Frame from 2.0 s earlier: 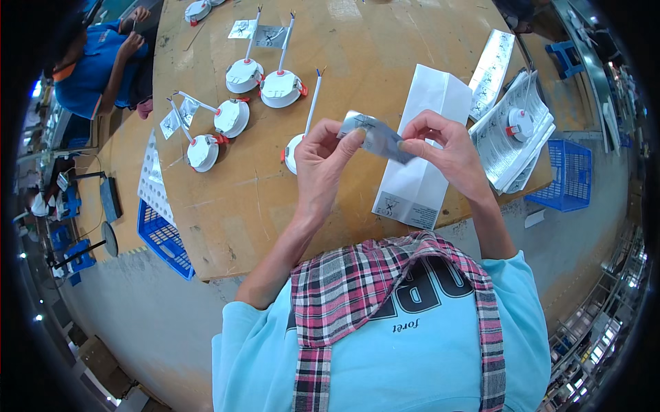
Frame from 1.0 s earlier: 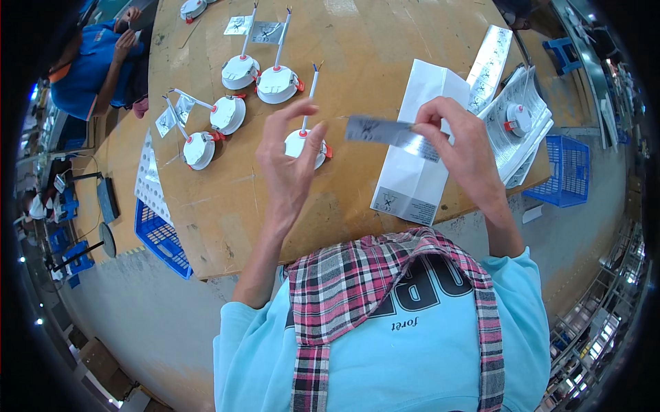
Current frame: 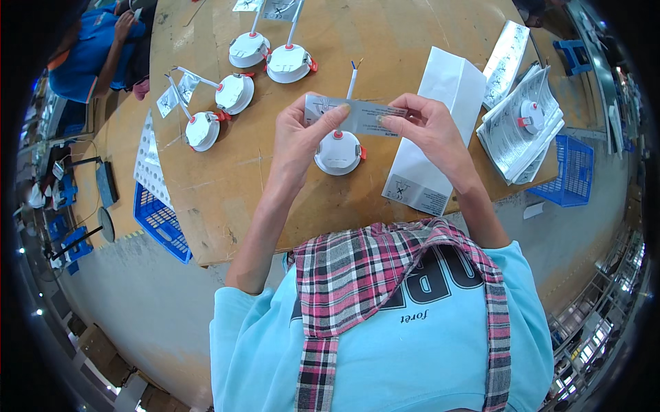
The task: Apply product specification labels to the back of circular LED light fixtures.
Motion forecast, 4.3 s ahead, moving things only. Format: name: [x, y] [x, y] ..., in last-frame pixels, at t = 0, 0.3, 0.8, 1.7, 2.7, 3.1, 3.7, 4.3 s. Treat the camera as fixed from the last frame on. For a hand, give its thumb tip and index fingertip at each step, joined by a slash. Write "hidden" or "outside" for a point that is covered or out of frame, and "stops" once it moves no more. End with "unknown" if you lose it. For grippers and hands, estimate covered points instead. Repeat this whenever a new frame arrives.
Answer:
silver specification label: [355, 116] [353, 102] [351, 101] [351, 100] [354, 95] [360, 86] [359, 95] [358, 121]
round white LED light with red clips: [337, 152] [337, 152] [337, 152] [337, 152] [337, 152] [347, 143] [355, 152] [362, 151]
left hand: [345, 111]/[341, 111] [340, 93]/[338, 90] [335, 91]/[335, 89] [338, 89]/[336, 89] [339, 91]/[330, 82] [355, 150]/[341, 125] [345, 143]/[331, 125] [383, 109]/[406, 98]
right hand: [385, 124]/[383, 118] [381, 110]/[380, 107] [377, 106]/[378, 104] [377, 105]/[376, 104] [358, 93]/[366, 95] [367, 83]/[378, 83] [364, 84]/[377, 77] [370, 113]/[373, 99]

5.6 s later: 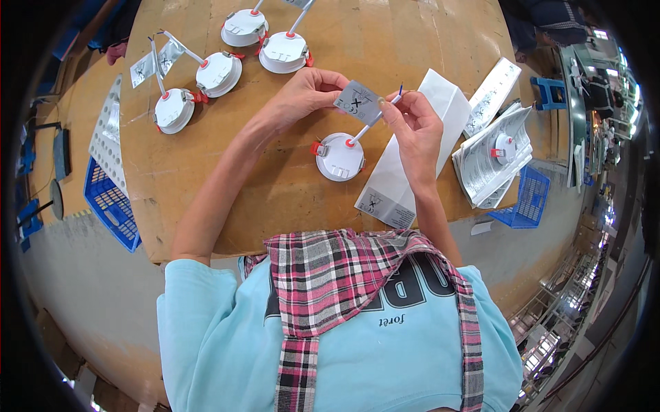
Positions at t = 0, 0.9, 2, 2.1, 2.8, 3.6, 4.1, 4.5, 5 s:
silver specification label: [360, 103] [357, 100] [352, 96] [351, 96] [349, 98] [344, 100] [342, 94] [307, 42] outside
round white LED light with red clips: [339, 157] [339, 157] [339, 157] [339, 157] [339, 157] [339, 157] [339, 157] [305, 104] [273, 44]
left hand: [350, 94]/[354, 98] [346, 93]/[350, 96] [340, 88]/[349, 87] [339, 88]/[348, 87] [345, 93]/[345, 91] [339, 91]/[342, 97] [317, 85]/[317, 81] [308, 126]/[319, 107] [223, 110]/[175, 82]
right hand: [384, 104]/[388, 102] [382, 100]/[387, 99] [381, 98]/[388, 96] [380, 98]/[387, 96] [372, 100]/[376, 95] [362, 107]/[358, 112] [359, 102]/[354, 110] [376, 80]/[367, 78] [308, 106]/[310, 62]

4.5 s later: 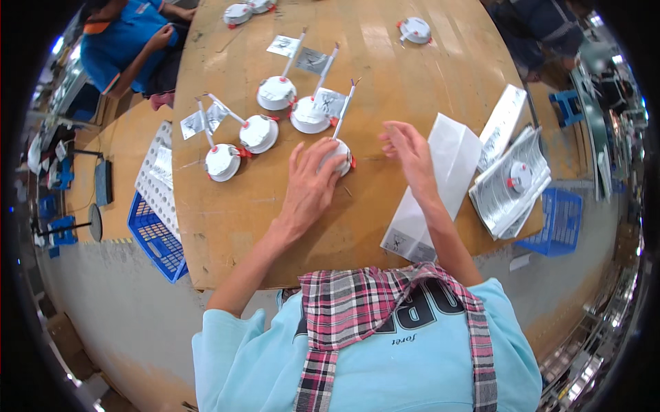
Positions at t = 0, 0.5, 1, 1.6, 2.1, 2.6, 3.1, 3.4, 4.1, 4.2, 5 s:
silver specification label: [330, 102] [310, 58] stops
round white LED light with red clips: [333, 158] [300, 106] stops
round white LED light with red clips: [415, 30] [415, 30] [415, 30] [418, 30] [338, 151] [324, 166] stops
silver specification label: [409, 247] [409, 247] [409, 247] [409, 247] [409, 247] [409, 247] [404, 243] [402, 236] [404, 221] [405, 217] [406, 209]
white label backing sheet: [433, 187] [433, 187] [433, 187] [433, 187] [433, 187] [433, 187] [427, 186] [416, 176] [423, 165] [421, 158] [420, 153]
round white LED light with red clips: [223, 162] [224, 154] [229, 102] stops
left hand: [337, 176]/[345, 159] [264, 162]/[222, 137] [265, 122]/[246, 99] [349, 165]/[354, 152] [358, 166]/[331, 124] [343, 201]/[332, 167] [389, 215]/[385, 204] [384, 206]/[382, 210] [397, 192]/[391, 183] [397, 188]/[391, 180] [401, 181]/[396, 175]
right hand: [390, 131]/[384, 129] [336, 159]/[334, 121] [359, 92]/[360, 82] [414, 39]/[410, 30] [342, 120]/[347, 127] [439, 182]/[440, 172] [419, 208]/[424, 195] [411, 213]/[416, 204] [398, 213]/[407, 206] [399, 210]/[408, 204] [407, 200]/[414, 198]

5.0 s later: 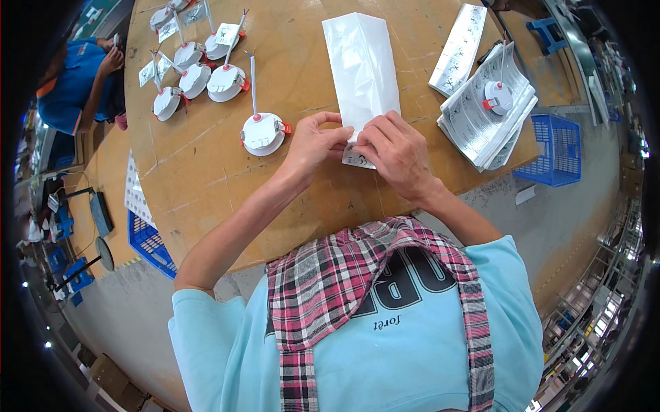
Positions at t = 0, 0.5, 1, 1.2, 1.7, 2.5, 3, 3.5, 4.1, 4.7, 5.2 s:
round white LED light with red clips: [263, 134] [263, 134] [263, 134] [263, 134] [263, 134] [279, 160] stops
silver specification label: [362, 157] [362, 157] [453, 145] [490, 129] [329, 106] [324, 125] [304, 136] [287, 115] [285, 110] stops
white label backing sheet: [363, 91] [365, 90] [375, 100] [407, 128] stops
left hand: [352, 127]/[348, 122] [354, 128]/[350, 124] [342, 140]/[337, 128] [339, 161]/[333, 143] [336, 115]/[338, 107] [289, 157]/[248, 127] [286, 134]/[292, 132] [270, 112]/[275, 110] [266, 106]/[273, 104] stops
right hand: [363, 146]/[369, 142] [365, 145]/[371, 142] [472, 120]/[476, 120] [497, 89]/[497, 86] [343, 113]/[354, 78] [346, 110]/[352, 110] [329, 127]/[331, 119] [313, 108]/[313, 103] [307, 100]/[310, 92] [307, 98]/[310, 86] [307, 100]/[313, 86]

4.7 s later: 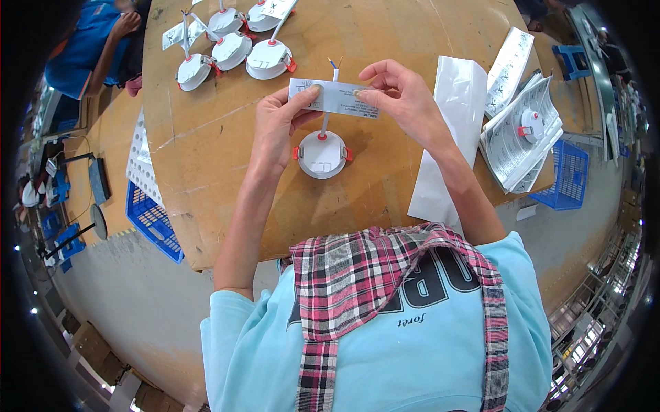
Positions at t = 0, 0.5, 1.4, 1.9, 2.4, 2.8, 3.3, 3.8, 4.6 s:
round white LED light with red clips: [322, 153] [322, 153] [322, 153] [321, 140] [336, 159] [347, 153] stops
silver specification label: [334, 98] [334, 98] [339, 102] [348, 87] [342, 101] [336, 122] [354, 126] [346, 100] [352, 90]
left hand: [312, 89]/[319, 88] [311, 89]/[319, 90] [321, 90]/[330, 92] [331, 124]/[315, 100] [344, 145]/[327, 120] [337, 105]/[351, 88] [363, 99]/[368, 102] [338, 89]/[346, 88] [333, 83]/[345, 81]
right hand: [360, 93]/[363, 81] [360, 95]/[365, 81] [339, 94]/[349, 85] [347, 86]/[362, 90] [350, 93]/[363, 88] [350, 120]/[355, 106] [358, 122]/[365, 111] [366, 97]/[368, 91] [373, 86]/[374, 82]

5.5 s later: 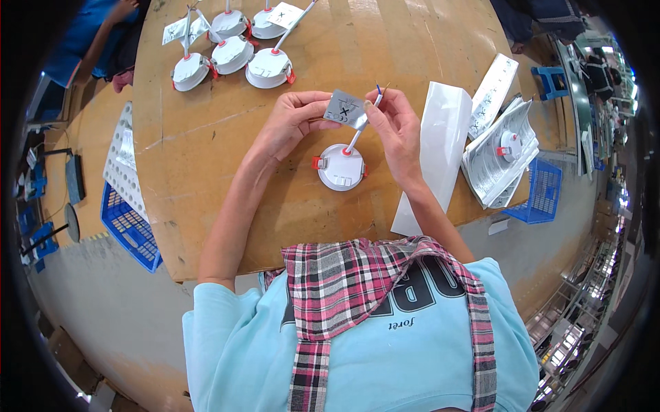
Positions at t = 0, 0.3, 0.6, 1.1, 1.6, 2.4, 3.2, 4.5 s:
silver specification label: [345, 109] [345, 110] [348, 111] [348, 112] [356, 112] [352, 109] [366, 121] [378, 153]
left hand: [329, 102]/[340, 100] [328, 104]/[339, 101] [332, 104]/[340, 100] [332, 105]/[341, 103] [349, 117]/[351, 115] [343, 100]/[345, 102] [322, 104]/[335, 80] [377, 149]/[365, 130]
right hand: [370, 106]/[371, 99] [367, 107]/[370, 103] [365, 105]/[371, 104] [362, 108]/[366, 98] [353, 117]/[367, 125] [399, 158]/[396, 154] [369, 134]/[378, 122] [386, 158]/[388, 141]

